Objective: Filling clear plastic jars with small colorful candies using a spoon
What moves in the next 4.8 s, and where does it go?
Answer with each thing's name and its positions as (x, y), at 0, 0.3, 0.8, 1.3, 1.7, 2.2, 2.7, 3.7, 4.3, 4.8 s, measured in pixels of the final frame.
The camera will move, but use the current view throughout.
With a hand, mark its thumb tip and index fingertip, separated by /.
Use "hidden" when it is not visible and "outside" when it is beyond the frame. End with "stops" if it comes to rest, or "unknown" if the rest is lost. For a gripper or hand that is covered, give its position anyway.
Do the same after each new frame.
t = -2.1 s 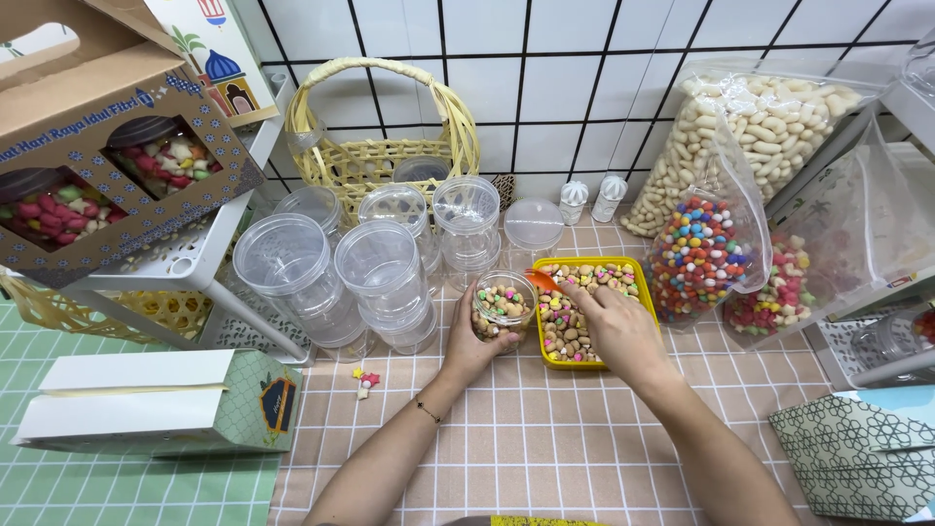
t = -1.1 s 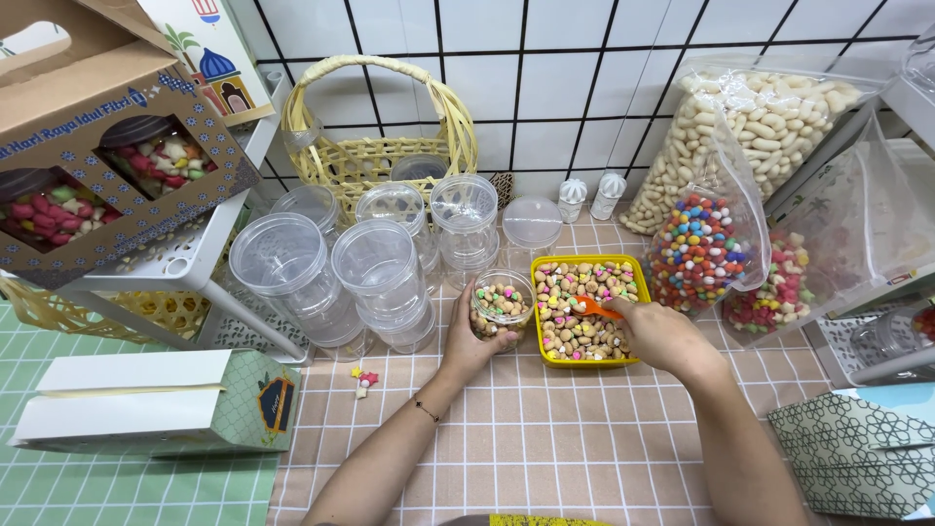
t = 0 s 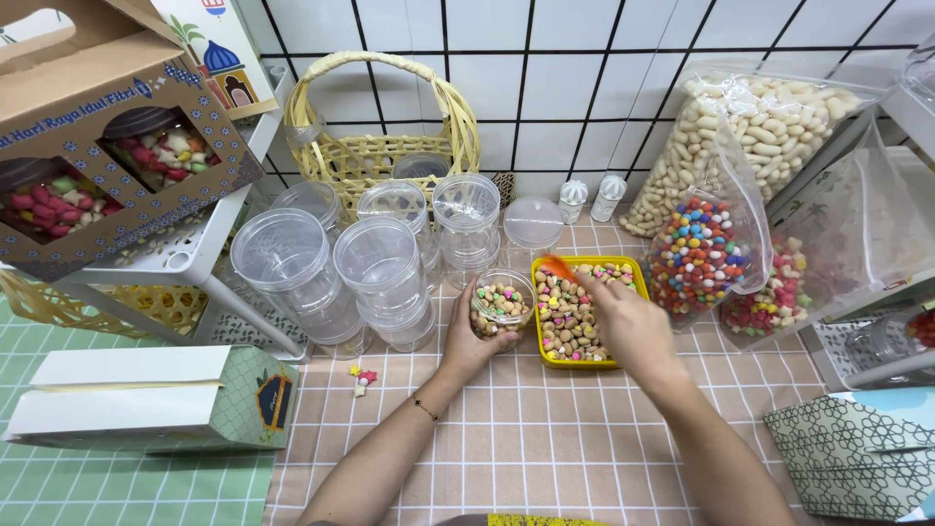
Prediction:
orange plastic spoon: (562, 270) (627, 281) (599, 292) (597, 308) (604, 295) (547, 277) (605, 279) (584, 313) (612, 304) (599, 313)
right hand: (596, 305)/(577, 278) (662, 306)/(642, 290) (633, 314)/(612, 299) (621, 319)/(609, 308) (630, 311)/(619, 301) (593, 317)/(565, 282) (647, 304)/(620, 288) (630, 319)/(604, 321) (642, 320)/(623, 307) (620, 321)/(606, 311)

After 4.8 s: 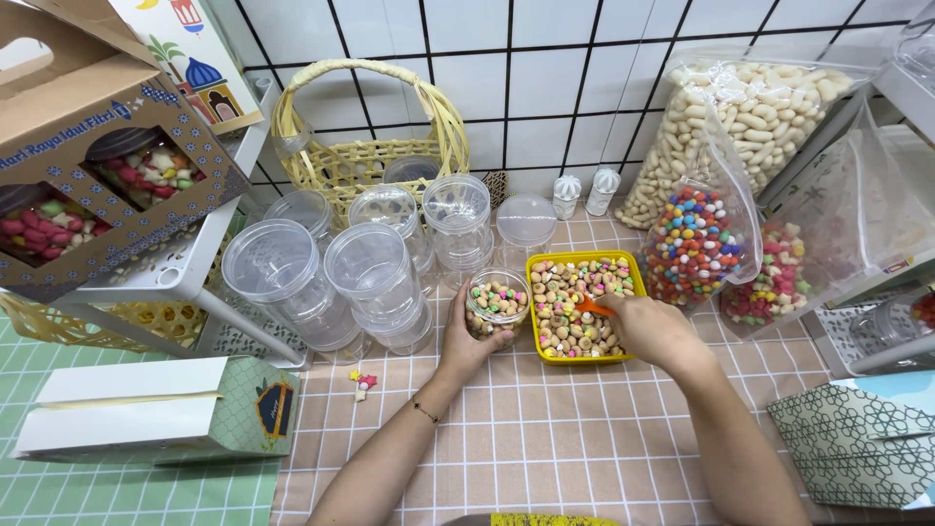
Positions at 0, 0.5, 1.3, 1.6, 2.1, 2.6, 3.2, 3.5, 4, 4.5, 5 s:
orange plastic spoon: (596, 308) (606, 292) (614, 307) (604, 314) (585, 311) (577, 307) (583, 295) (550, 276) (624, 288) (603, 295) (604, 302)
right hand: (616, 316)/(603, 307) (632, 306)/(618, 292) (653, 318)/(632, 315) (643, 324)/(622, 318) (624, 333)/(601, 316) (610, 327)/(595, 316) (613, 316)/(600, 306) (579, 304)/(561, 281) (665, 302)/(643, 296) (638, 306)/(613, 301) (628, 314)/(611, 302)

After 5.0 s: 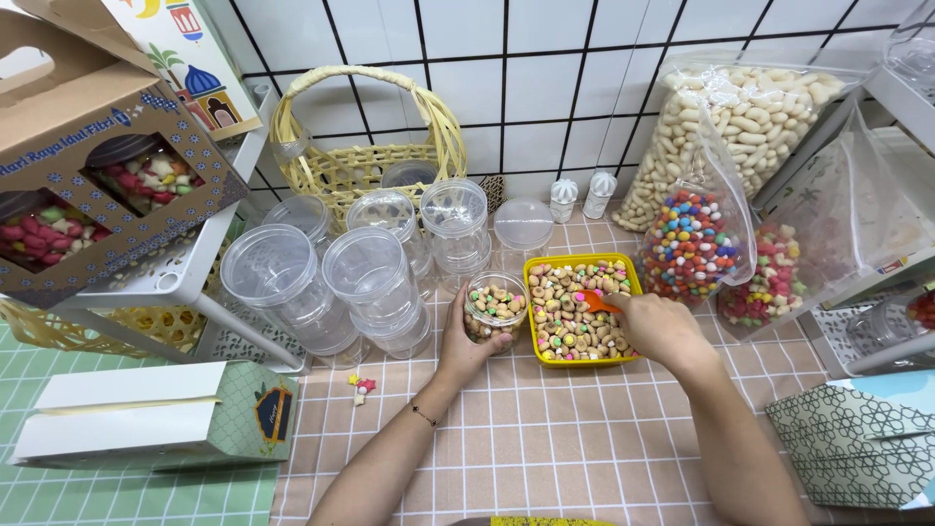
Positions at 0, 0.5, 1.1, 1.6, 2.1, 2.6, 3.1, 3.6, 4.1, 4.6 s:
orange plastic spoon: (600, 304) (584, 319) (570, 314) (602, 295) (591, 317) (590, 320) (623, 299) (610, 311) (600, 303) (550, 296)
right hand: (624, 315)/(608, 304) (611, 328)/(596, 318) (597, 327)/(583, 316) (632, 310)/(614, 297) (628, 327)/(603, 323) (612, 330)/(601, 317) (657, 313)/(636, 309) (623, 317)/(614, 315) (623, 305)/(605, 300) (577, 316)/(555, 290)

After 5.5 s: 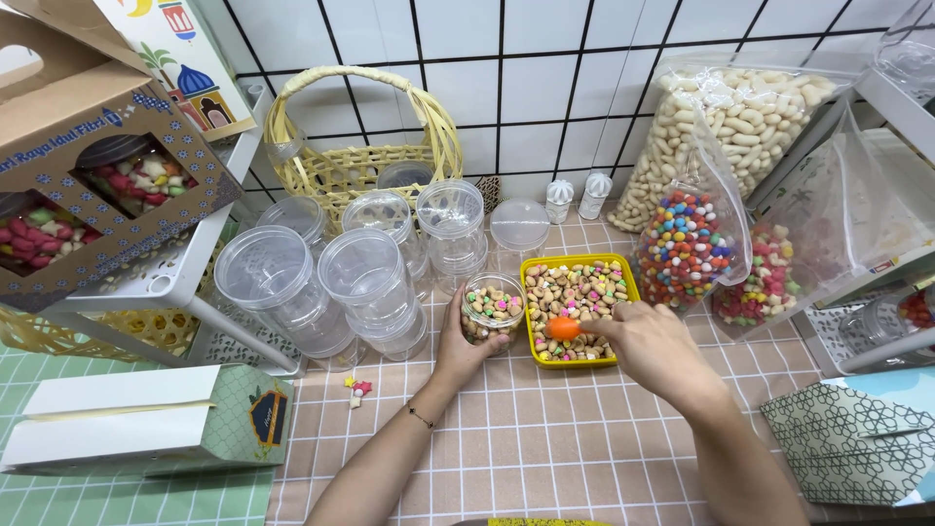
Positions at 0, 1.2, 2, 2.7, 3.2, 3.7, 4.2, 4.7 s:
orange plastic spoon: (571, 329) (604, 286) (593, 306) (593, 319) (591, 320) (586, 319) (535, 290) (601, 277)
right hand: (609, 330)/(590, 333) (643, 293)/(625, 284) (615, 316)/(607, 306) (615, 333)/(605, 322) (614, 333)/(606, 326) (609, 326)/(600, 316) (565, 308)/(553, 294) (629, 297)/(617, 281)

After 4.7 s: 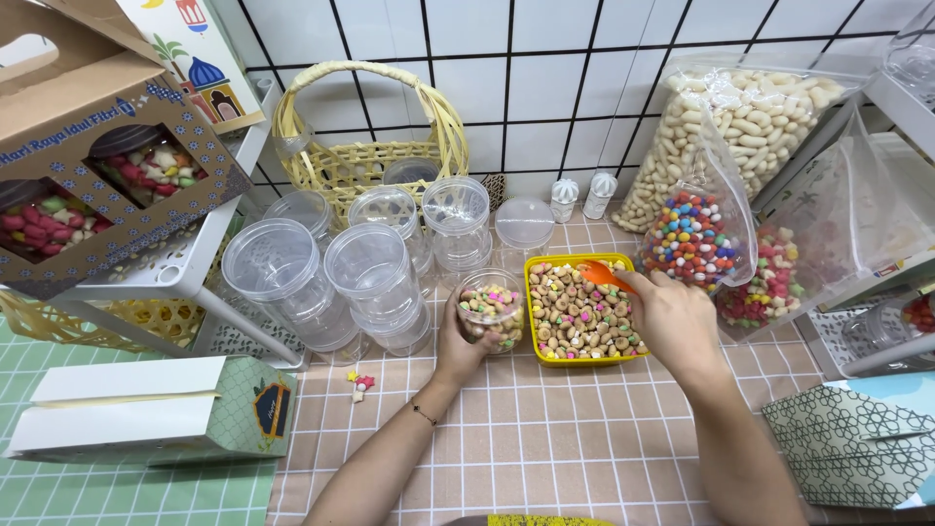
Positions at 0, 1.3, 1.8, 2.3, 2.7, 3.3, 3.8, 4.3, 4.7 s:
orange plastic spoon: (605, 276) (605, 308) (588, 317) (585, 322) (584, 323) (604, 299) (536, 285) (586, 286) (590, 307)
right hand: (633, 296)/(620, 281) (630, 319)/(618, 308) (608, 329)/(594, 319) (606, 329)/(597, 318) (602, 332)/(592, 320) (622, 312)/(616, 299) (574, 316)/(549, 287) (622, 304)/(595, 288) (618, 317)/(597, 307)

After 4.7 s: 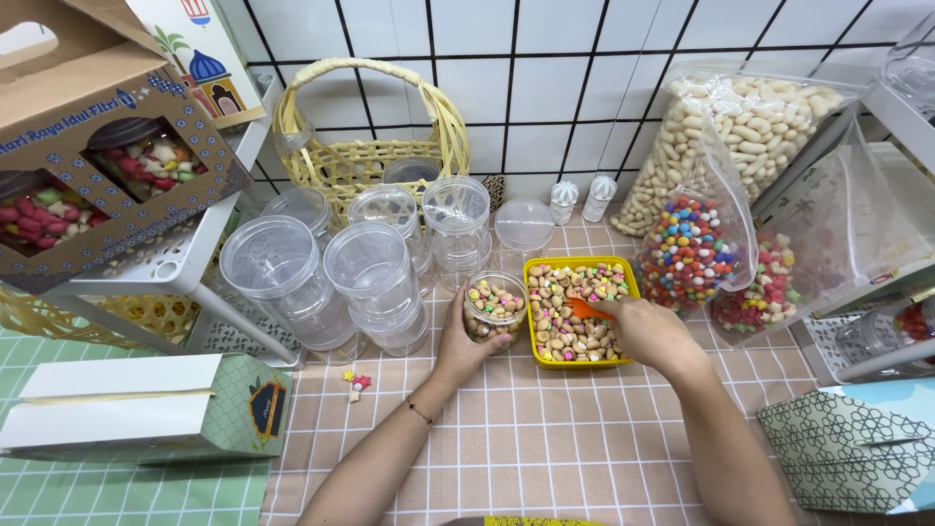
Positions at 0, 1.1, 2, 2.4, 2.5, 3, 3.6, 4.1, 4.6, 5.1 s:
orange plastic spoon: (589, 310) (611, 297) (587, 318) (589, 306) (591, 303) (539, 290) (638, 326) (669, 357) (638, 340) (598, 306)
right hand: (616, 320)/(595, 310) (636, 307)/(622, 297) (611, 323)/(596, 315) (614, 313)/(597, 305) (616, 310)/(600, 301) (569, 314)/(548, 293) (660, 337)/(651, 317) (725, 365)/(681, 349) (668, 350)/(654, 351) (629, 321)/(615, 318)

